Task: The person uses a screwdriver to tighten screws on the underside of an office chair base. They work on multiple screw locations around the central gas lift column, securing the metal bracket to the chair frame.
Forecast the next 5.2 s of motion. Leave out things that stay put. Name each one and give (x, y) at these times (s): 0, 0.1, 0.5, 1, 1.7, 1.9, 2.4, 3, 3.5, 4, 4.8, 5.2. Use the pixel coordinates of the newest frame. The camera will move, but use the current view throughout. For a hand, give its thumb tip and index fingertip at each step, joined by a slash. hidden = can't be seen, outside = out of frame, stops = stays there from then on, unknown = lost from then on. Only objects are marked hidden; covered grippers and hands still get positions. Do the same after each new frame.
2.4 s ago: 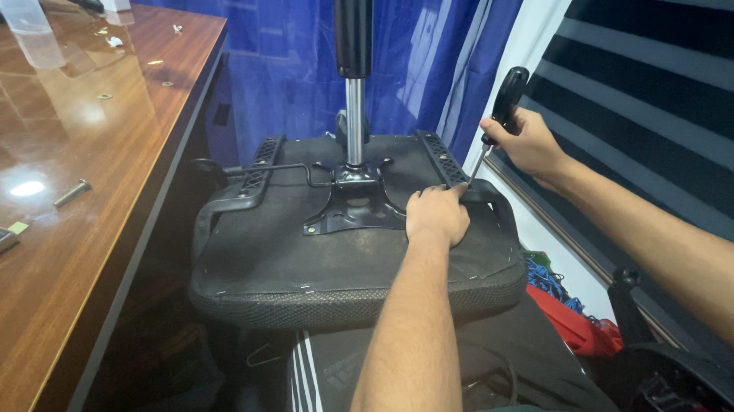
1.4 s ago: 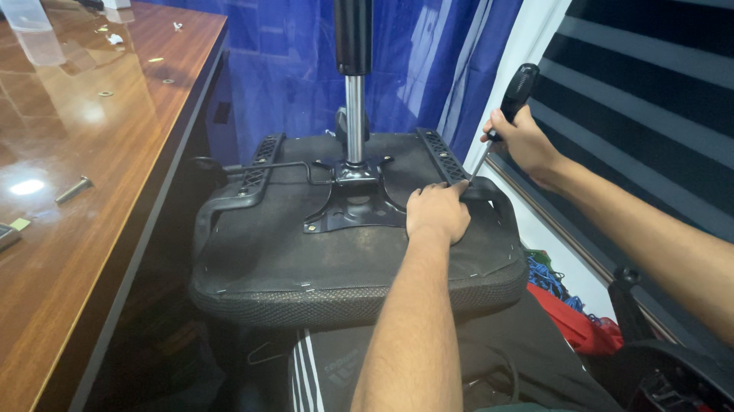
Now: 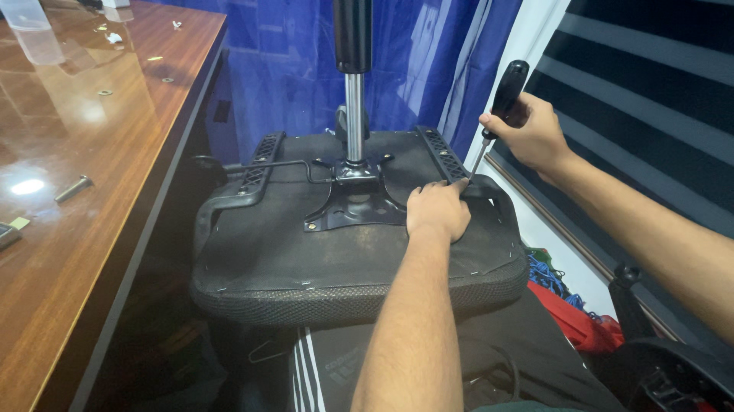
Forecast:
right hand: (483, 120)/(488, 118) (482, 122)/(494, 115) (488, 125)/(499, 121) (494, 125)/(540, 47) (504, 86)/(510, 63) (509, 87)/(518, 57) (497, 90)/(506, 67) (500, 95)/(507, 59) (498, 94)/(504, 63) (495, 90)/(511, 73) (499, 90)/(505, 70) (506, 90)/(501, 63)

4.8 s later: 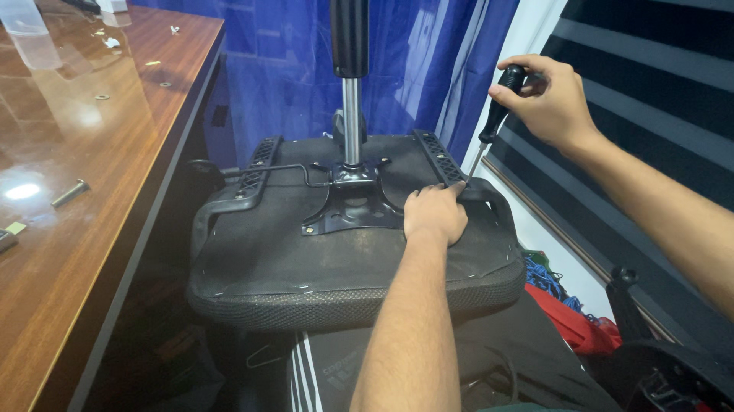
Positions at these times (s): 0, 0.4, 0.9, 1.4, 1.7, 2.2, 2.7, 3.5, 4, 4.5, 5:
black-handled screwdriver: (492, 124) (491, 122) (490, 124) (489, 125) (490, 124) (507, 105) (500, 118) (473, 110) (474, 114) (471, 114) (466, 110)
left hand: (455, 205)/(461, 182) (456, 205)/(460, 182) (455, 205)/(460, 182) (455, 205)/(460, 182) (456, 205)/(460, 182) (460, 195)/(457, 187) (463, 201)/(459, 178) (460, 207)/(453, 181) (461, 209)/(454, 185) (403, 168)/(402, 144) (376, 177)/(359, 170)
right hand: (494, 91)/(500, 72) (501, 92)/(496, 65) (505, 94)/(503, 61) (494, 96)/(501, 73) (499, 92)/(497, 66) (502, 101)/(538, 49) (500, 106)/(532, 64) (473, 112)/(491, 61) (475, 115)/(495, 69) (472, 112)/(497, 68) (465, 110)/(486, 67)

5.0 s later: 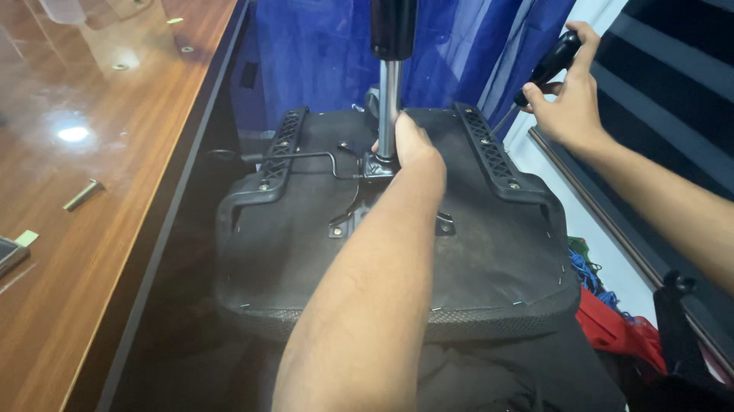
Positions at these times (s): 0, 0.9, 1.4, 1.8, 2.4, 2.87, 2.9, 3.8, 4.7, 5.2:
black-handled screwdriver: (533, 86) (533, 89) (541, 95) (532, 93) (520, 85) (508, 85) (507, 86) (526, 81) (514, 87) (502, 86)
left hand: (413, 162)/(394, 153) (436, 180)/(401, 157) (475, 201)/(496, 154) (520, 188)/(506, 176) (520, 183)/(502, 158) (530, 182)/(494, 153) (531, 182)/(494, 153) (505, 175)/(492, 168) (505, 173)/(485, 151) (504, 175)/(471, 150)
right hand: (531, 84)/(570, 29) (536, 85)/(578, 32) (543, 93)/(586, 49) (529, 92)/(569, 35) (518, 83)/(545, 23) (506, 80)/(527, 27) (505, 80)/(526, 29) (526, 71)/(558, 15) (512, 81)/(539, 24) (499, 65)/(519, 31)

